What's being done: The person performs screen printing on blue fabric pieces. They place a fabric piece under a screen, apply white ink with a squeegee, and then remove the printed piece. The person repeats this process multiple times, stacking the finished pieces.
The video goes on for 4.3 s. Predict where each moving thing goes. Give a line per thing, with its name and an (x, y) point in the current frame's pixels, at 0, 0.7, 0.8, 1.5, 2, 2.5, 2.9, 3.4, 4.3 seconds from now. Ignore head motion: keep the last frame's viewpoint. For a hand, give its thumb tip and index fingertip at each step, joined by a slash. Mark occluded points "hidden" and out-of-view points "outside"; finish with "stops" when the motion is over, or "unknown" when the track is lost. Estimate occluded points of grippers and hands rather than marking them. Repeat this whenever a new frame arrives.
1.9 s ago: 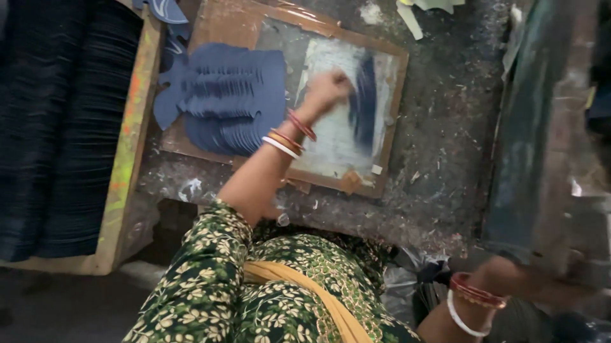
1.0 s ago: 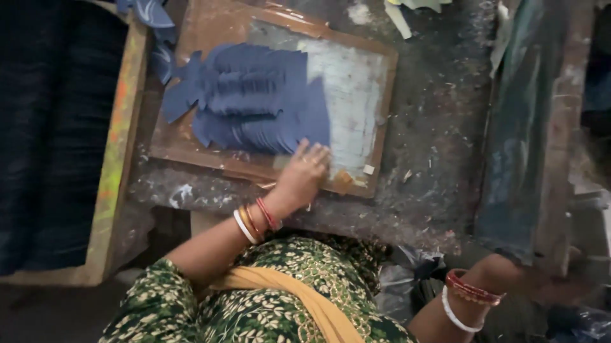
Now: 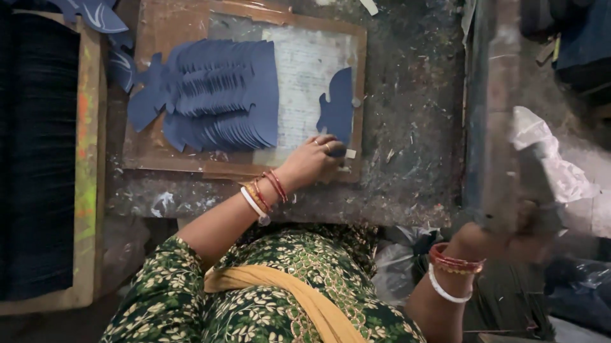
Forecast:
wooden printing screen frame: (495, 110) (367, 88) (369, 84) (454, 94) (509, 103) (505, 109) (497, 116) (430, 94) (384, 82)
grey hand squeegee: (537, 186) (314, 81) (309, 104) (489, 188) (561, 201) (555, 198) (547, 203) (441, 177) (337, 60)
blue fabric piece: (337, 110) (335, 117) (335, 118) (333, 126) hidden hidden hidden hidden hidden
blue fabric piece: hidden hidden hidden hidden hidden (342, 72) (338, 117) (335, 109) hidden
left hand: (330, 174)/(342, 166) (289, 210)/(270, 196) (288, 210)/(268, 196) (302, 145)/(304, 142) (266, 73)/(257, 62) (347, 124)/(352, 114) (335, 180)/(346, 164) (342, 202)/(347, 196) (306, 204)/(281, 196)
right hand: (500, 203)/(514, 194) (327, 95)/(311, 80) (324, 115)/(310, 105) (485, 211)/(488, 207) (533, 231)/(555, 225) (544, 220)/(549, 213) (537, 227)/(546, 221) (450, 190)/(453, 179) (345, 71)/(336, 57)

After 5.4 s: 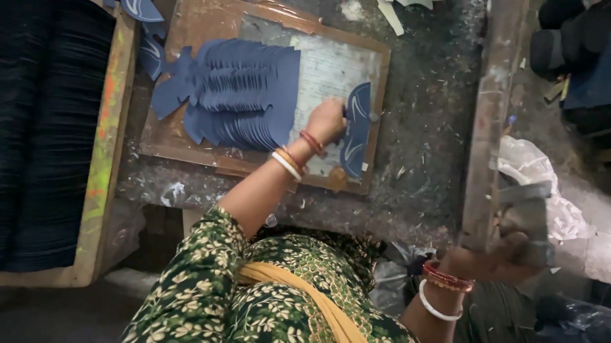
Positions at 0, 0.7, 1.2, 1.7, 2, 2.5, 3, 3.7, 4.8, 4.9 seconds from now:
wooden printing screen frame: (493, 119) (512, 131) (500, 135) (458, 121) (399, 98) (400, 94) (427, 106) (521, 128) (530, 133) (535, 133)
grey hand squeegee: (525, 221) (550, 224) (532, 222) (476, 191) (346, 156) (336, 129) (423, 199) (570, 229) (576, 232) (582, 229)
blue fabric piece: hidden (340, 112) (357, 123) (350, 125) (350, 125) (350, 125) (350, 125) (350, 125) hidden hidden
blue fabric piece: hidden hidden hidden hidden hidden hidden hidden hidden (352, 71) (327, 71)
left hand: (345, 117)/(342, 107) (341, 170)/(352, 158) (343, 185)/(353, 178) (343, 201)/(348, 197) (313, 206)/(291, 195) (306, 208)/(285, 193) (350, 234)/(353, 205) (285, 97)/(277, 87) (361, 127)/(361, 116) (337, 117)/(337, 116)
right hand: (525, 235)/(527, 230) (547, 238)/(553, 233) (529, 235)/(533, 233) (486, 209)/(481, 209) (362, 165)/(358, 155) (353, 140)/(342, 129) (418, 210)/(420, 200) (546, 261)/(579, 270) (533, 240)/(565, 246) (544, 237)/(573, 248)

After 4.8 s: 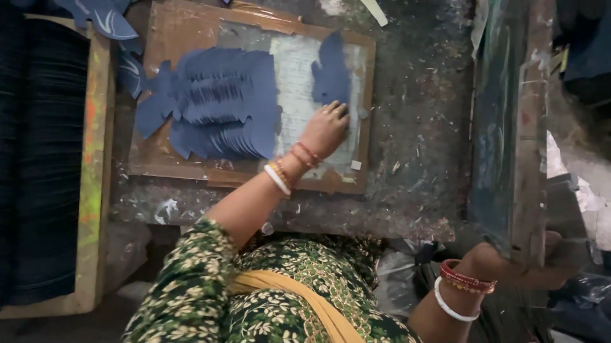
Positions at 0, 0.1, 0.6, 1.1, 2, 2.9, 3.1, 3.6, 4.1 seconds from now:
wooden printing screen frame: (512, 124) (515, 124) (515, 130) (510, 133) (382, 99) (379, 97) (380, 97) (385, 97) (379, 91)
grey hand squeegee: (565, 221) (570, 219) (557, 212) (554, 214) (406, 132) (382, 158) (342, 145) (342, 82) (356, 165)
blue fabric piece: (331, 74) (306, 77) (341, 73) (343, 114) hidden hidden hidden hidden hidden
left hand: (347, 129)/(346, 118) (321, 122)/(322, 120) (350, 127)/(354, 117) (338, 180)/(348, 166) (302, 203)/(282, 195) (306, 202)/(288, 194) (305, 202)/(283, 192) (304, 206)/(282, 191) (305, 201)/(282, 189)
right hand: (524, 232)/(555, 236) (533, 229)/(562, 239) (547, 239)/(566, 228) (550, 237)/(550, 231) (401, 145)/(403, 140) (378, 166)/(382, 162) (346, 146)/(352, 141) (347, 90)/(340, 77) (363, 182)/(356, 171)

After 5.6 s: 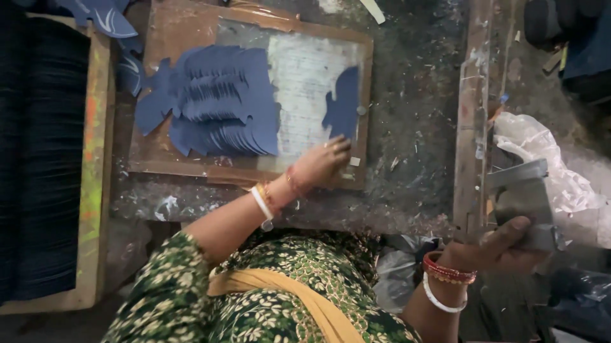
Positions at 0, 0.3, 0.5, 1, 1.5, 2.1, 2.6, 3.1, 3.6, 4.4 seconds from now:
wooden printing screen frame: (477, 114) (472, 115) (463, 115) (385, 86) (385, 90) (387, 92) (445, 104) (480, 106) (485, 110) (485, 115)
grey hand squeegee: (523, 202) (520, 198) (505, 192) (391, 170) (334, 63) (352, 169) (482, 185) (520, 198) stops
blue fabric piece: hidden hidden hidden hidden hidden hidden hidden (274, 101) (348, 67) (339, 105)
left hand: (334, 173)/(343, 158) (334, 176)/(348, 159) (337, 181)/(345, 171) (304, 202)/(283, 188) (305, 207)/(278, 193) (307, 202)/(285, 191) (335, 107)/(321, 98) (289, 158)/(288, 144) (349, 123)/(356, 115) (335, 169)/(346, 153)
right hand: (526, 218)/(535, 212) (522, 215)/(534, 210) (508, 212)/(511, 206) (398, 175)/(403, 163) (344, 71)/(337, 60) (355, 190)/(354, 177) (477, 203)/(489, 197) (517, 213)/(529, 209) (525, 211)/(521, 207) (525, 215)/(523, 213)

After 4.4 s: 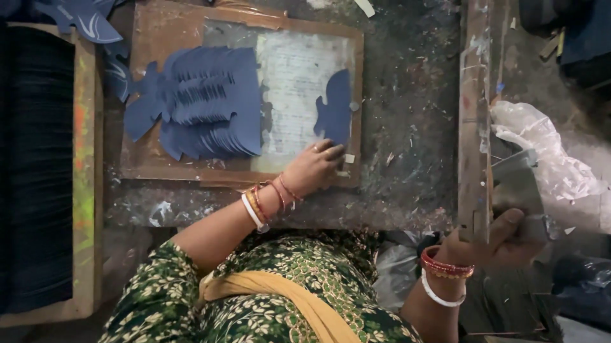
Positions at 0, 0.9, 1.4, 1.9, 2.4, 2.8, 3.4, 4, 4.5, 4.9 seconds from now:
wooden printing screen frame: (477, 114) (377, 94) (379, 96) (404, 107) (450, 111) (462, 109) (482, 110) (474, 117) (421, 101) (376, 89)
grey hand squeegee: (519, 194) (331, 96) (322, 171) (417, 190) (495, 208) (505, 214) (529, 209) (521, 203) (432, 180) (399, 173)
blue fabric piece: (334, 111) hidden hidden (322, 125) (312, 53) hidden hidden hidden hidden hidden
blue fabric piece: hidden hidden hidden hidden hidden hidden (319, 131) (330, 115) stops
left hand: (333, 174)/(343, 157) (302, 209)/(278, 199) (301, 214)/(277, 201) (329, 192)/(338, 171) (286, 60)/(286, 58) (299, 190)/(310, 176) (312, 188)/(327, 166) (330, 176)/(341, 158) (329, 206)/(342, 194) (300, 203)/(278, 194)
right hand: (521, 213)/(519, 211) (336, 103)/(335, 99) (338, 180)/(324, 167) (423, 205)/(434, 194) (492, 222)/(499, 218) (506, 229)/(530, 222) (529, 223)/(542, 219) (521, 218)/(518, 222) (443, 192)/(440, 187) (403, 178)/(401, 163)

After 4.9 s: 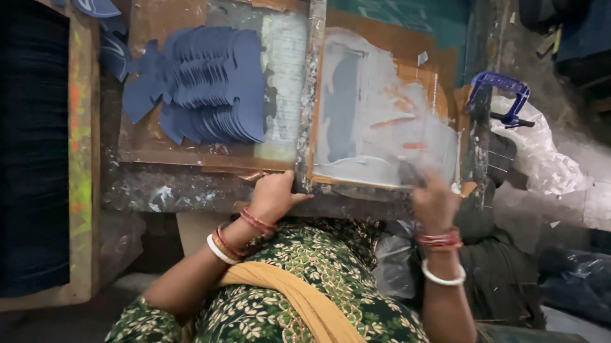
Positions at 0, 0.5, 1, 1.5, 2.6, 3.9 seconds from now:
wooden printing screen frame: (393, 88) (397, 87) (395, 86) (460, 100) (505, 104) (438, 98)
grey hand squeegee: (411, 173) (344, 58) (345, 179) (495, 189) (544, 196) (443, 196)
blue fabric piece: hidden hidden hidden hidden (350, 59) (349, 125)
left hand: (310, 198)/(287, 188) (310, 205)/(285, 190) (309, 204)/(286, 189) (321, 120)/(315, 116) (357, 112)/(362, 102) (344, 185)/(367, 175)
right hand: (414, 178)/(414, 164) (350, 65)/(347, 52) (359, 191)/(347, 177) (489, 207)/(496, 203) (543, 211)/(545, 210) (451, 212)/(453, 208)

